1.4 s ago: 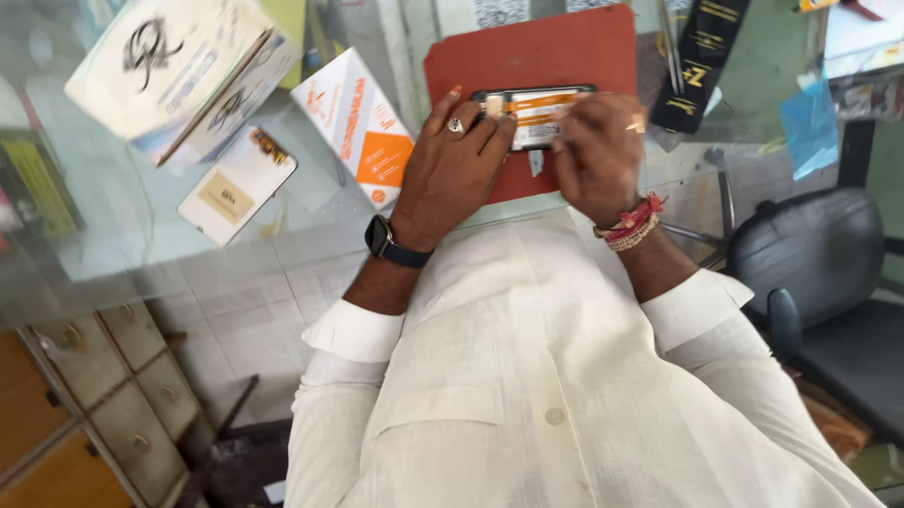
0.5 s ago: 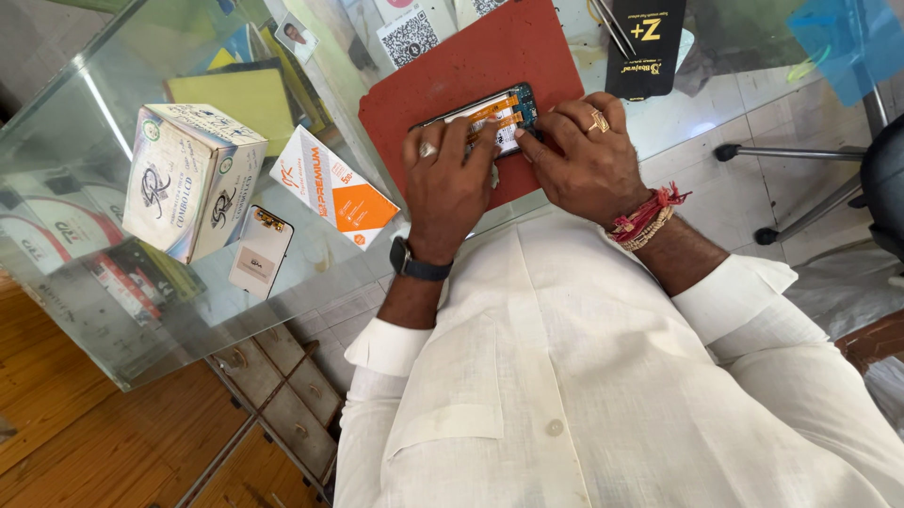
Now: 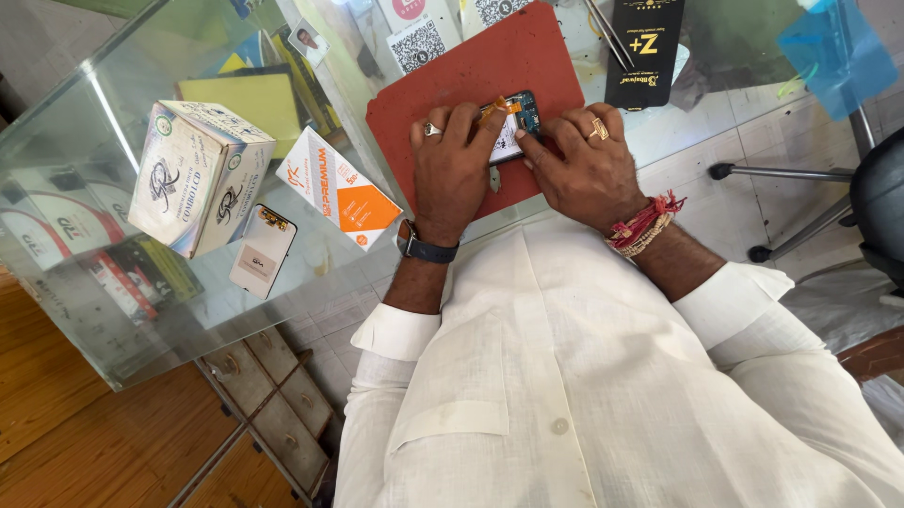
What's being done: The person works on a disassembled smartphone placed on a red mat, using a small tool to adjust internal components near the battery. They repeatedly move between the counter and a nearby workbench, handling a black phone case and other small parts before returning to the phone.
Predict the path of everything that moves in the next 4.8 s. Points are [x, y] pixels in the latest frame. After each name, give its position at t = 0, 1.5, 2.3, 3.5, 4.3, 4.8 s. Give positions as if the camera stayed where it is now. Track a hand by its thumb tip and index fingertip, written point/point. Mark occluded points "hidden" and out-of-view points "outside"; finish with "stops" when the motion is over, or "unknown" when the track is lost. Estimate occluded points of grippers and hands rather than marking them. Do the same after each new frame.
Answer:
left hand: [486, 144]/[499, 111] [490, 154]/[495, 121] [500, 144]/[500, 125] [500, 141]/[501, 124] [554, 162]/[545, 156] [514, 164]/[507, 155]
right hand: [529, 157]/[521, 134] [543, 129]/[525, 126] [541, 110]/[522, 124] [547, 113]/[521, 122] [546, 93]/[529, 119] [547, 110]/[527, 119]

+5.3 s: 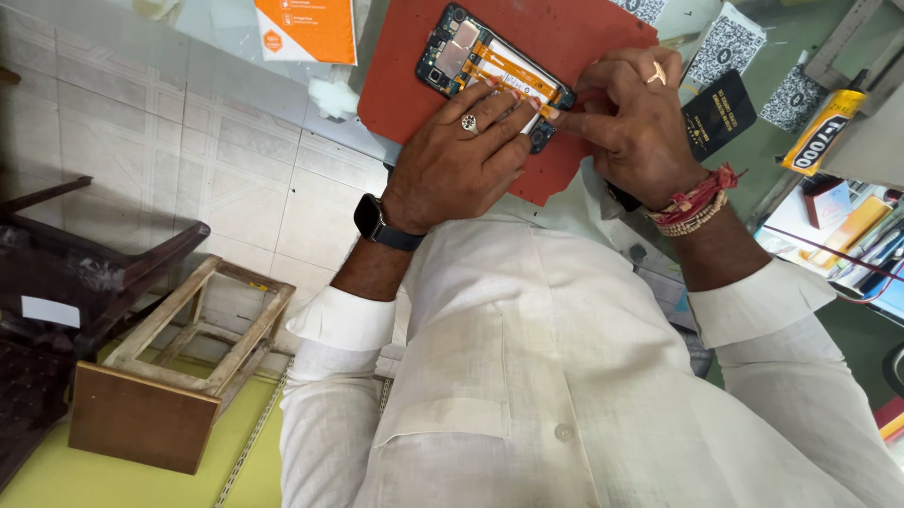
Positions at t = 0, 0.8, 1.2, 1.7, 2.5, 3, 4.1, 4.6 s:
left hand: [520, 158]/[517, 142] [521, 160]/[518, 153] [525, 163]/[515, 160] [527, 162]/[516, 157] [515, 141]/[522, 123] [513, 147]/[520, 135] [535, 172]/[533, 158] [537, 177]/[533, 163]

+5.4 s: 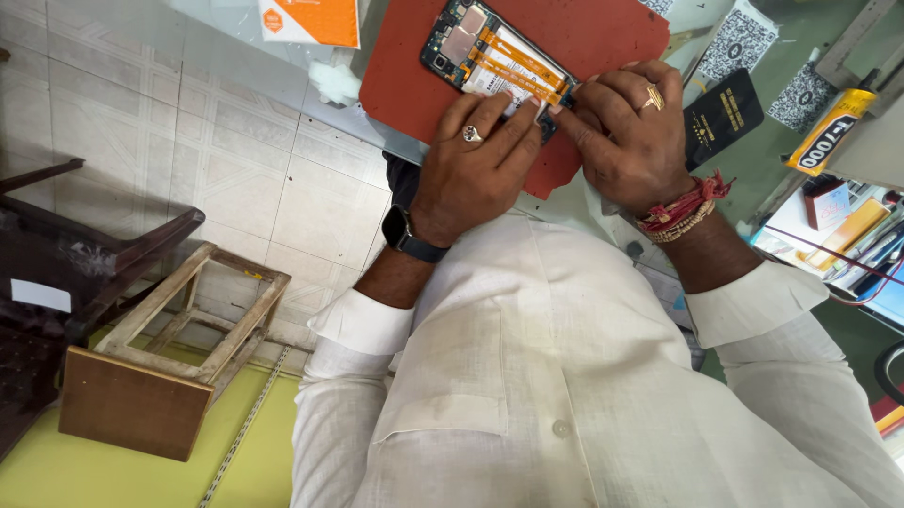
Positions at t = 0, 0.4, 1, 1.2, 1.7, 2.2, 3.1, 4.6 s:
left hand: [531, 140]/[533, 126] [541, 161]/[542, 148] [547, 161]/[544, 150] [553, 167]/[544, 151] [546, 155]/[539, 152] [545, 157]/[542, 150] [534, 134]/[544, 113] [528, 135]/[536, 121]
right hand: [579, 110]/[555, 108] [602, 106]/[564, 115] [603, 98]/[567, 112] [608, 95]/[567, 115] [601, 121]/[575, 117] [596, 123]/[560, 109] [591, 114]/[560, 112] [584, 118]/[559, 106]

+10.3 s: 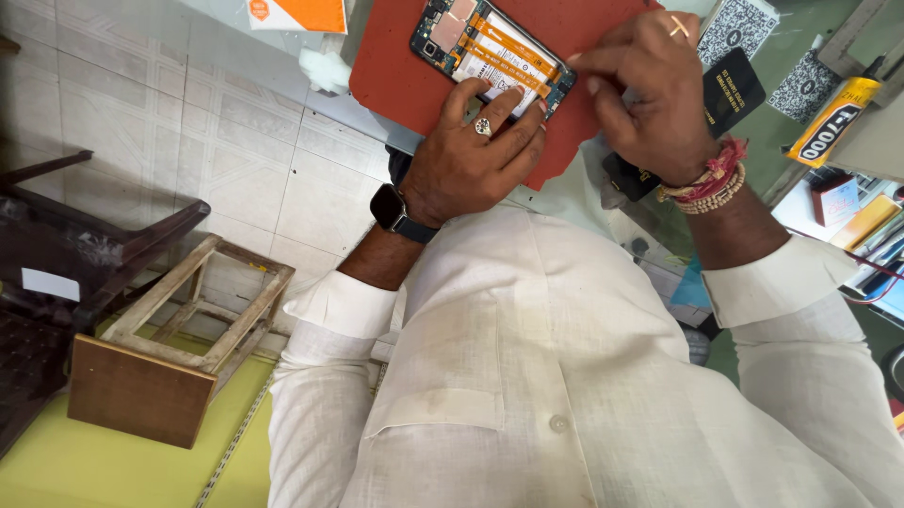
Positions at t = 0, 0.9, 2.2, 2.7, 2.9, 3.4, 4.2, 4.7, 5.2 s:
left hand: [531, 144]/[533, 131] [531, 148]/[530, 142] [529, 151]/[536, 142] [529, 148]/[531, 140] [528, 147]/[535, 138] [529, 148]/[536, 138] [528, 152]/[535, 140] [509, 119]/[522, 92] [523, 162]/[524, 85]
right hand: [599, 81]/[581, 71] [578, 96]/[575, 92] [582, 118]/[557, 97] [586, 112]/[558, 100] [584, 116]/[559, 102] [584, 118]/[559, 97] [580, 119]/[555, 95] [580, 117]/[555, 95] [590, 116]/[556, 107]

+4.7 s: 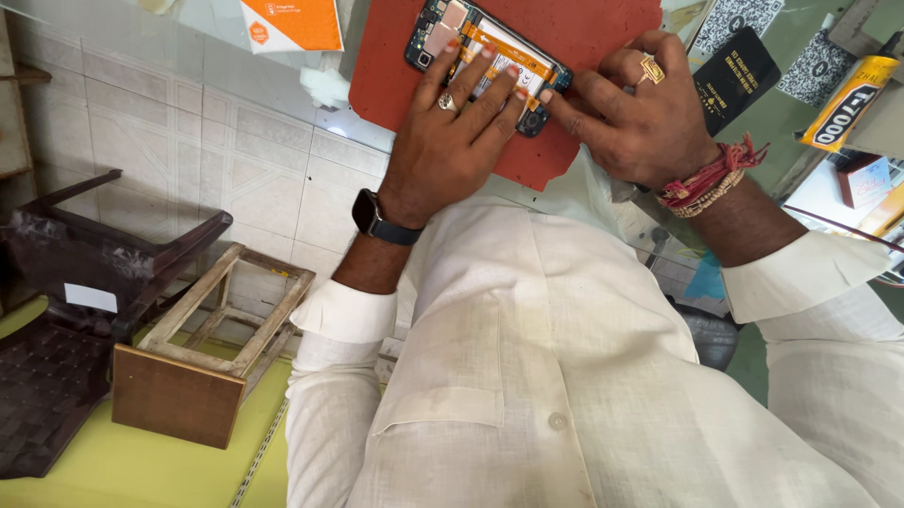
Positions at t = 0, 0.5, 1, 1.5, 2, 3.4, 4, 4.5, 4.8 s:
left hand: [509, 122]/[520, 94] [526, 164]/[522, 88] [529, 166]/[531, 87] [533, 168]/[533, 85] [529, 164]/[525, 81] [527, 152]/[522, 136] [523, 146]/[520, 134] stops
right hand: [581, 116]/[554, 95] [592, 113]/[556, 107] [593, 108]/[561, 106] [591, 117]/[557, 101] [588, 116]/[556, 100] [572, 109]/[548, 94] [566, 121]/[554, 96] [570, 132]/[552, 105] [565, 136]/[548, 100]

